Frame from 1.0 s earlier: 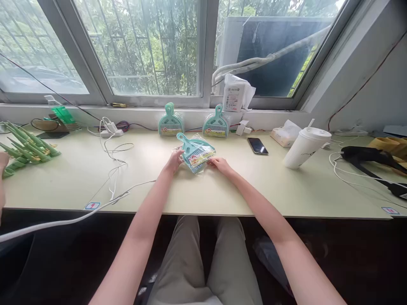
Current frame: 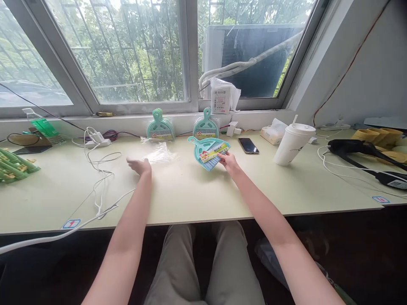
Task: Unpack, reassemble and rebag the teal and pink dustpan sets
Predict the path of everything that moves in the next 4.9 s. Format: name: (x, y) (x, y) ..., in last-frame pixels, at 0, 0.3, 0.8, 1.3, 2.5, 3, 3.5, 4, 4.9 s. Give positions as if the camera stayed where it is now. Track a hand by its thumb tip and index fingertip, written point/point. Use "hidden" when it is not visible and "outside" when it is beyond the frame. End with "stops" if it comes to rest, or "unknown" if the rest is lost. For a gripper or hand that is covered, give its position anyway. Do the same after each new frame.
teal dustpan: (207, 150) (200, 153) (191, 159) (205, 167) (187, 170) (189, 171) (208, 177) (209, 180) (212, 178)
teal brush with blue bristles: (209, 152) (202, 155) (193, 162) (202, 171) (224, 172) (225, 173) (212, 177) (212, 181) (215, 179)
colorful paper label: (214, 152) (207, 155) (228, 153) (226, 156) stops
left hand: (145, 157)/(132, 154) (179, 151)/(180, 150) (180, 154)/(186, 158) (192, 159)/(197, 166) (174, 162)/(175, 163) (175, 161)/(173, 164) (195, 166)/(193, 169) (193, 170)/(195, 160) (191, 169)/(197, 168)
right hand: (216, 154)/(219, 151) (211, 156)/(211, 153) (231, 151)/(222, 152) (198, 162)/(199, 159) (219, 162)/(219, 161) (218, 166)/(218, 158) (206, 168)/(204, 162) (203, 174)/(201, 167) (203, 173)/(200, 166)

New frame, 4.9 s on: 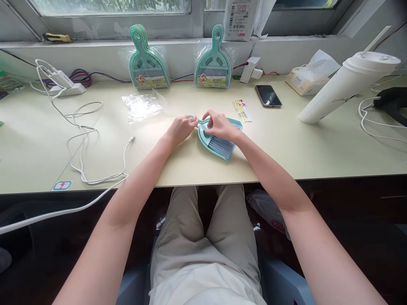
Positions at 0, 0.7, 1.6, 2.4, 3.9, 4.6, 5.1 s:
teal dustpan: (216, 138) (198, 111) (185, 107) (195, 104) (195, 118) (201, 104) (196, 101)
teal brush with blue bristles: (220, 139) (201, 114) (188, 110) (197, 107) (197, 119) (203, 105) (198, 102)
colorful paper label: (242, 110) (242, 96) (223, 99) (202, 112) (202, 121) (207, 110) (202, 108)
clear plastic bag: (143, 106) (143, 106) (143, 106) (143, 106) (163, 107) (173, 80) (167, 78)
left hand: (190, 126)/(198, 126) (193, 113)/(192, 106) (179, 106)/(178, 106) (191, 117)/(189, 102) (173, 119)/(171, 105) (177, 112)/(184, 94) (173, 98)/(172, 92)
right hand: (206, 132)/(202, 123) (232, 99)/(232, 93) (224, 102)/(222, 101) (206, 110)/(205, 106) (205, 119)/(206, 115) (210, 109)/(212, 107) (206, 108)/(208, 107)

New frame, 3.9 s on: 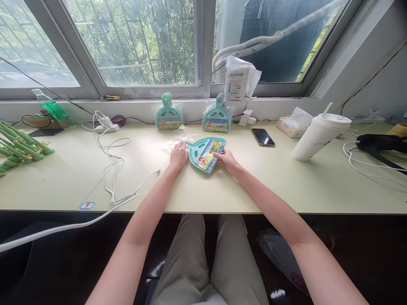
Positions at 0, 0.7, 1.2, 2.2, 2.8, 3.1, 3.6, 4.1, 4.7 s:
teal dustpan: (205, 152) (210, 142) (206, 141) (214, 136) (212, 137) (208, 138) (212, 134) (214, 135) (206, 138)
teal brush with blue bristles: (207, 153) (212, 143) (208, 142) (215, 138) (213, 138) (210, 139) (213, 135) (215, 137) (209, 140)
colorful paper label: (211, 156) (215, 148) (211, 148) (219, 144) (217, 144) (214, 146) (218, 142) (220, 144) (216, 147)
clear plastic bag: (180, 143) (191, 127) (187, 125) (187, 119) (198, 122) (198, 127) (208, 125) (210, 128) (205, 133)
left hand: (186, 153)/(186, 142) (191, 148)/(198, 136) (189, 138)/(189, 133) (178, 135)/(174, 125) (199, 148)/(200, 134) (202, 147)/(207, 147) (203, 141)/(209, 143) (195, 138)/(179, 128) (206, 152)/(214, 145)
right hand: (213, 154)/(214, 151) (217, 147)/(219, 145) (214, 146)/(215, 145) (221, 143)/(223, 141) (218, 143)/(220, 142) (216, 144)/(218, 142) (220, 142)/(222, 140) (219, 142)/(222, 141) (213, 147)/(216, 145)

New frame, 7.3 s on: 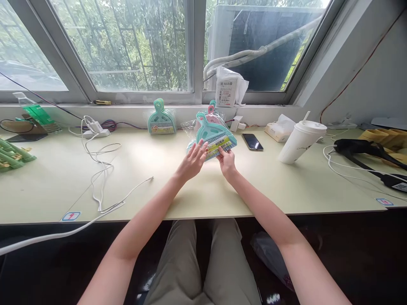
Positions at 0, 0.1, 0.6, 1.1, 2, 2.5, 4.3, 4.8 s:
teal dustpan: (213, 137) (214, 137) (211, 137) (208, 138) (205, 145) (202, 147) (203, 137) (164, 132)
teal brush with blue bristles: (214, 140) (215, 139) (212, 139) (209, 141) (206, 147) (203, 149) (203, 140) (164, 135)
colorful paper label: (216, 147) (216, 146) (214, 147) (211, 149) (208, 153) (206, 155) (203, 148) (165, 143)
clear plastic bag: (207, 136) (207, 134) (205, 134) (206, 139) (204, 148) (202, 151) (203, 140) (164, 135)
left hand: (201, 160)/(208, 154) (201, 159)/(207, 153) (190, 143)/(181, 137) (200, 150)/(204, 146) (201, 157)/(199, 151) (196, 156)/(197, 152) (192, 152)/(189, 146) (154, 145)/(153, 146)
right hand: (219, 146)/(221, 144) (219, 145)/(221, 144) (216, 146)/(218, 144) (213, 148)/(215, 145) (214, 148)/(213, 150) (213, 147)/(213, 150) (216, 145)/(221, 136) (179, 142)/(179, 136)

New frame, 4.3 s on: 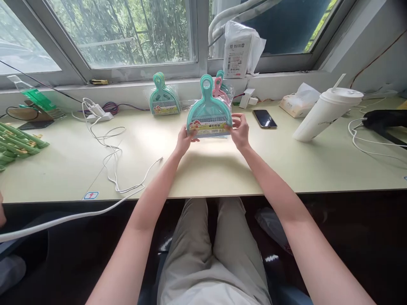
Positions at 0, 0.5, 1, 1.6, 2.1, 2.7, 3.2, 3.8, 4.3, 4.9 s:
teal dustpan: (209, 114) (166, 112) (159, 102) stops
teal brush with blue bristles: (209, 119) (167, 115) (160, 105) stops
colorful paper label: (209, 128) (169, 124) (162, 113) stops
clear plastic bag: (209, 119) (167, 115) (160, 105) stops
teal dustpan: hidden (213, 127) (213, 127) (213, 127) (213, 127) (208, 134) (196, 127) (207, 131) (221, 126) (199, 134)
teal brush with blue bristles: hidden (213, 128) (213, 128) (213, 128) (213, 128) (209, 135) (197, 129) (209, 132) (224, 127) (201, 138)
colorful paper label: hidden (213, 133) (213, 133) (213, 133) (213, 133) (211, 142) (203, 135) (214, 133) (231, 128) (224, 138)
clear plastic bag: hidden (214, 129) (214, 129) (214, 129) (214, 129) (209, 136) (199, 129) (207, 129) (159, 130) (159, 130)
left hand: (198, 132)/(194, 126) (157, 127)/(156, 128) (154, 115)/(146, 112) (155, 114)/(148, 109) (156, 116)/(142, 107) (193, 125)/(197, 132) (188, 126)/(188, 126) (189, 125)/(192, 128) (143, 131)/(133, 127) (189, 126)/(193, 131)
right hand: (223, 124)/(229, 113) (183, 122)/(183, 116) (175, 110)/(176, 108) (171, 107)/(181, 111) (220, 111)/(222, 117) (225, 124)/(225, 130) (211, 133)/(208, 143) (219, 128)/(220, 127) (234, 127)/(235, 125) (226, 133)/(226, 138)

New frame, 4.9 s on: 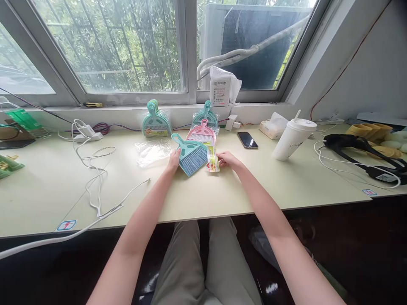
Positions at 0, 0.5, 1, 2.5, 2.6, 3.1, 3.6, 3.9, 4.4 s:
teal dustpan: (190, 154) (202, 163) (196, 162) (192, 168) (196, 169) (221, 168) (219, 172) (219, 172) (212, 157)
teal brush with blue bristles: (192, 158) (203, 166) (221, 157) (228, 166) (225, 166) (223, 168) (223, 173) (222, 173) (214, 161)
colorful paper label: (212, 159) (239, 147) stops
left hand: (180, 147)/(184, 151) (192, 150)/(196, 157) (187, 151)/(187, 158) (179, 158)/(177, 161) (182, 160)/(179, 164) (202, 169)/(205, 162) (197, 165)/(202, 165) (198, 166)/(201, 167) (200, 153)/(200, 144)
right hand: (215, 154)/(215, 158) (214, 150)/(214, 156) (221, 143)/(217, 149) (222, 156)/(224, 156) (218, 156)/(220, 156) (210, 164)/(211, 161) (208, 167)/(211, 165) (208, 167)/(210, 165) (208, 150)/(211, 149)

